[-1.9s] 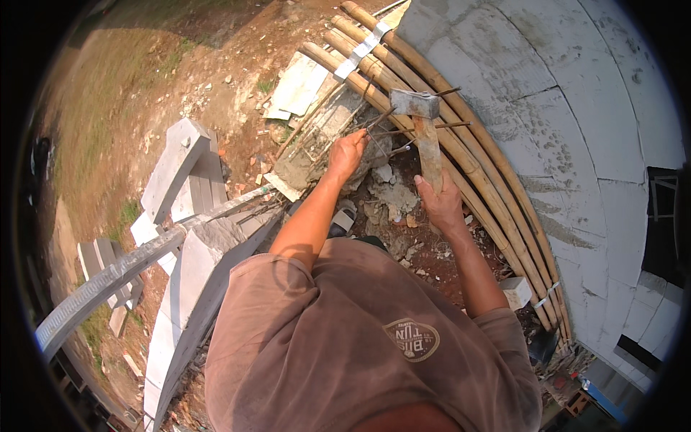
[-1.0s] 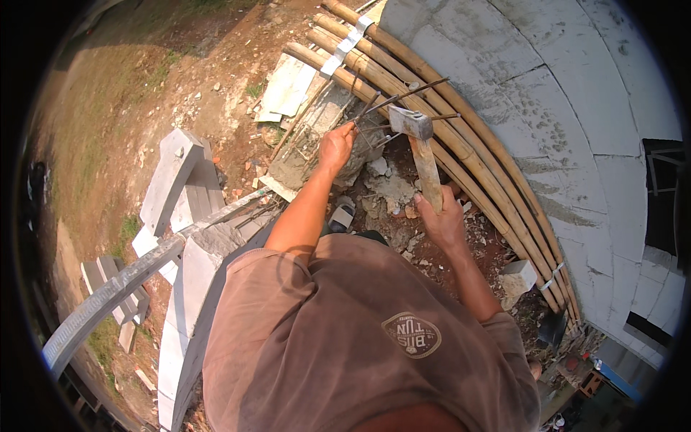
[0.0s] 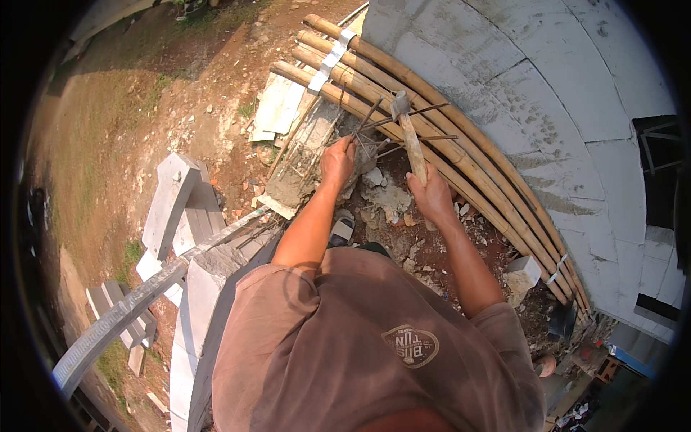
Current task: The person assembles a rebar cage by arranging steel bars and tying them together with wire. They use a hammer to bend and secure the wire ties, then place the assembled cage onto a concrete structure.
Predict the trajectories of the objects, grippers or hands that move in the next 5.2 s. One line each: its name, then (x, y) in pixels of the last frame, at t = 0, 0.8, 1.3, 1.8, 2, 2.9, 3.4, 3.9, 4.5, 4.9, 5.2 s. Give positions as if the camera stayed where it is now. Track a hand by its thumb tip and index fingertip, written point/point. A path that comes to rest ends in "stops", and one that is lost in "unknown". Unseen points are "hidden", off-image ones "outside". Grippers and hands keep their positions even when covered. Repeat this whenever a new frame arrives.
wooden-handled axe hammer: (410, 134) (451, 159) (425, 176) (383, 148) (403, 138) (432, 95) (414, 71) (413, 62) (481, 110) (411, 116) (384, 136)
rebar cage with wire ties: (369, 132) (362, 126) (360, 130) (361, 137) (362, 137) (359, 130) (368, 132) (366, 126) (340, 129) stops
left hand: (351, 143)/(349, 139) (346, 140)/(345, 135) (346, 140)/(345, 135) (346, 143)/(346, 138) (346, 145)/(346, 139) (343, 141)/(346, 134) (357, 158)/(358, 151) (347, 144)/(336, 135) (330, 130)/(322, 122) stops
right hand: (409, 175)/(421, 169) (422, 189)/(423, 193) (406, 217)/(414, 213) (388, 184)/(395, 188) (391, 187)/(399, 189) (415, 139)/(426, 126) (406, 111)/(418, 99) (408, 111)/(414, 102) (435, 156)/(440, 149) (395, 166)/(403, 165) (387, 179)/(396, 175)

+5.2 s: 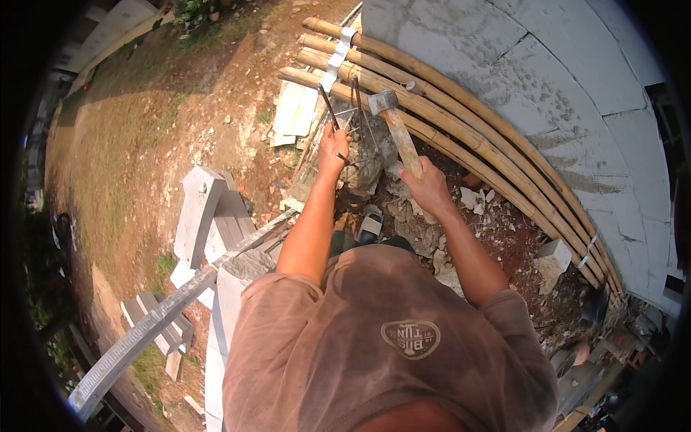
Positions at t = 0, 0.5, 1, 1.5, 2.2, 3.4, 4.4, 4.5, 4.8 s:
wooden-handled axe hammer: (397, 130) (401, 174) (392, 177) (389, 190) (442, 124) (398, 155) (426, 174) (426, 173) (434, 168)
rebar cage with wire ties: (350, 127) (357, 120) (356, 120) (359, 121) (366, 136) stops
left hand: (340, 128)/(334, 120) (347, 118)/(345, 115) (346, 116)/(344, 114) (342, 118)/(347, 119) (347, 126)/(353, 147) (351, 138)/(359, 153) (351, 134)/(357, 147) stops
right hand: (404, 173)/(414, 167) (404, 222)/(414, 212) (395, 221)/(405, 211) (398, 227)/(408, 220) (425, 180)/(431, 175) (419, 179)/(423, 168) (433, 212)/(439, 205) (433, 211)/(439, 203) (431, 209)/(434, 202)

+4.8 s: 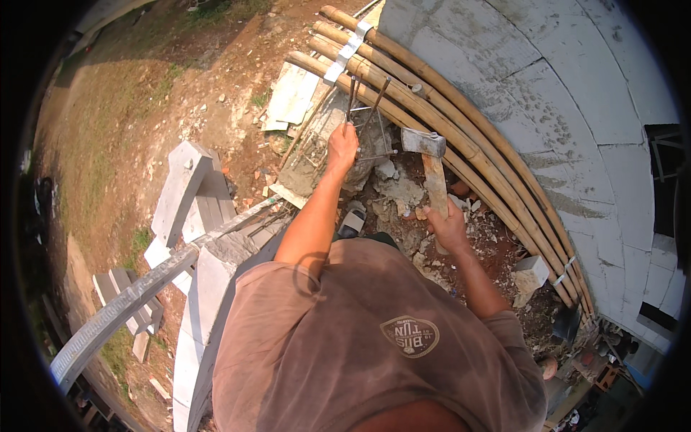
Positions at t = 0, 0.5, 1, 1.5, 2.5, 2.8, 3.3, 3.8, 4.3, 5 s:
wooden-handled axe hammer: (432, 171) (413, 134) (434, 156) (405, 176) (439, 139) (415, 134) (428, 185) (406, 182) (410, 148) (423, 169)
right hand: (425, 210)/(428, 204) (421, 170)/(430, 162) (428, 196)/(434, 189) (406, 219)/(414, 214) (415, 183)/(421, 182) (410, 175)/(416, 174) (418, 217)/(425, 210) (410, 215)/(420, 209) (426, 188)/(433, 179) (429, 204)/(435, 197)

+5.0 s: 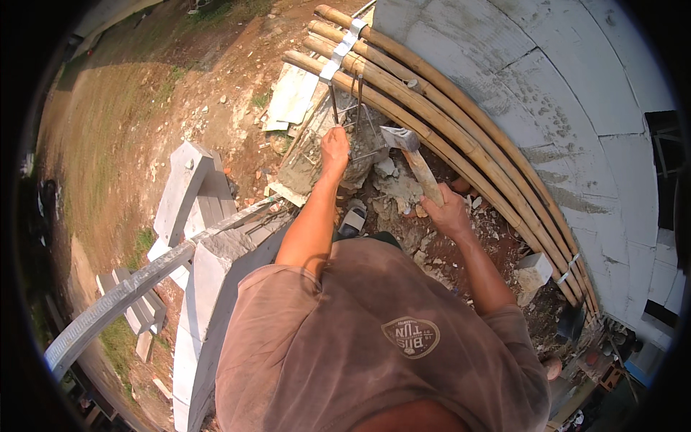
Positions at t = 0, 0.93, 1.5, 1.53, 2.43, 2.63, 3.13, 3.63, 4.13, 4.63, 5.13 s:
wooden-handled axe hammer: (416, 162) (454, 113) (458, 127) stops
rebar cage with wire ties: hidden (328, 137) (327, 168) (327, 172) (334, 226) (332, 220) (326, 199) (319, 190) (318, 184) (319, 213) (305, 221)
left hand: (336, 126)/(342, 138) (317, 131)/(323, 146) (321, 160)/(322, 162) (320, 163)/(321, 164) (314, 240)/(317, 231) (280, 248)/(286, 233) (289, 295)/(288, 286) (287, 313)/(288, 309) (288, 319)/(288, 315) (302, 290)/(280, 272) (293, 300)/(274, 282)
right hand: (423, 197)/(429, 191) (461, 137)/(473, 132) (389, 123)/(392, 128) (373, 124)/(377, 128) (350, 184)/(360, 196) (355, 188)/(367, 196) (334, 190)/(343, 191) (325, 177)/(334, 179) (320, 176)/(329, 178) (319, 216)/(328, 218) (299, 234)/(309, 236)

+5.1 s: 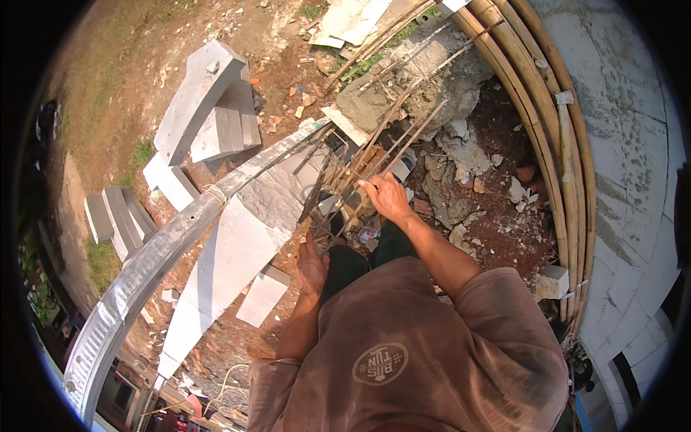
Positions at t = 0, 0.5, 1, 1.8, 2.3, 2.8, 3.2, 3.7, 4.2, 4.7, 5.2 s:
rebar cage with wire ties: (369, 167) (360, 163) (360, 158) (369, 154) (374, 140) (390, 112) (395, 115) (396, 116) (399, 114) (396, 109) (385, 110)
left hand: (329, 259)/(309, 234) (337, 255)/(317, 233) (336, 249)/(317, 225) (349, 251)/(331, 227) (354, 228)/(335, 204) (360, 204)/(341, 177) (372, 189)/(355, 165) (375, 187)/(358, 167) (377, 189)/(365, 175) (362, 184)/(353, 176) (368, 192)/(348, 179)
right hand: (363, 185)/(371, 188) (359, 171)/(367, 172) (364, 166)/(372, 167) (376, 164)/(383, 163) (382, 141)/(390, 142) (395, 115)/(405, 118) (406, 104)/(414, 106) (408, 107)/(416, 109) (408, 104)/(417, 104) (406, 97)/(414, 98) (399, 92)/(408, 95)

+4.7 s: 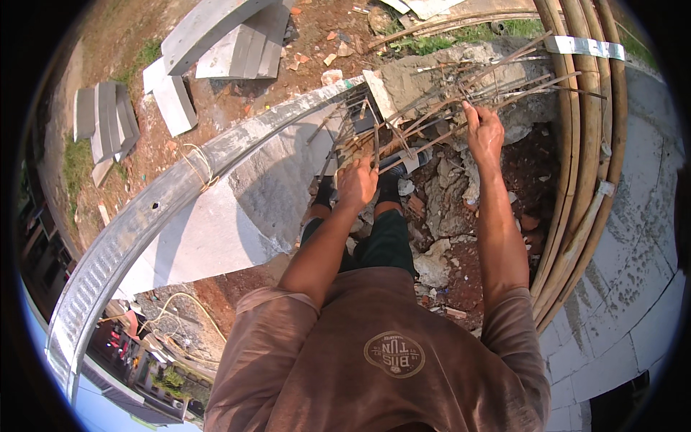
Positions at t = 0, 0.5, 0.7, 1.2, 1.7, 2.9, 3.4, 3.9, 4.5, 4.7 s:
wooden-handled axe hammer: (591, 218) (591, 218) (591, 218) (591, 218) (591, 218) (591, 218) (591, 218) (591, 218) (519, 214) (496, 220)
rebar cage with wire ties: (448, 110) (436, 106) (436, 109) (440, 97) (445, 97) (439, 105) (442, 116) (432, 127) (444, 140) (450, 137)
left hand: (374, 171)/(367, 157) (378, 183)/(362, 160) (371, 180)/(359, 163) (372, 180)/(359, 164) (370, 178)/(360, 162) (372, 181)/(363, 169) (384, 170)/(381, 168) (383, 177)/(389, 162) (427, 211)/(434, 201) (434, 210)/(439, 198)
right hand: (467, 106)/(472, 110) (462, 96)/(467, 103) (462, 109)/(472, 101) (410, 284)/(405, 284) (391, 254)/(390, 252) (457, 198)/(455, 191) (597, 227)/(608, 239) (590, 222)/(600, 222) (488, 219)/(503, 196) (461, 237)/(479, 207)

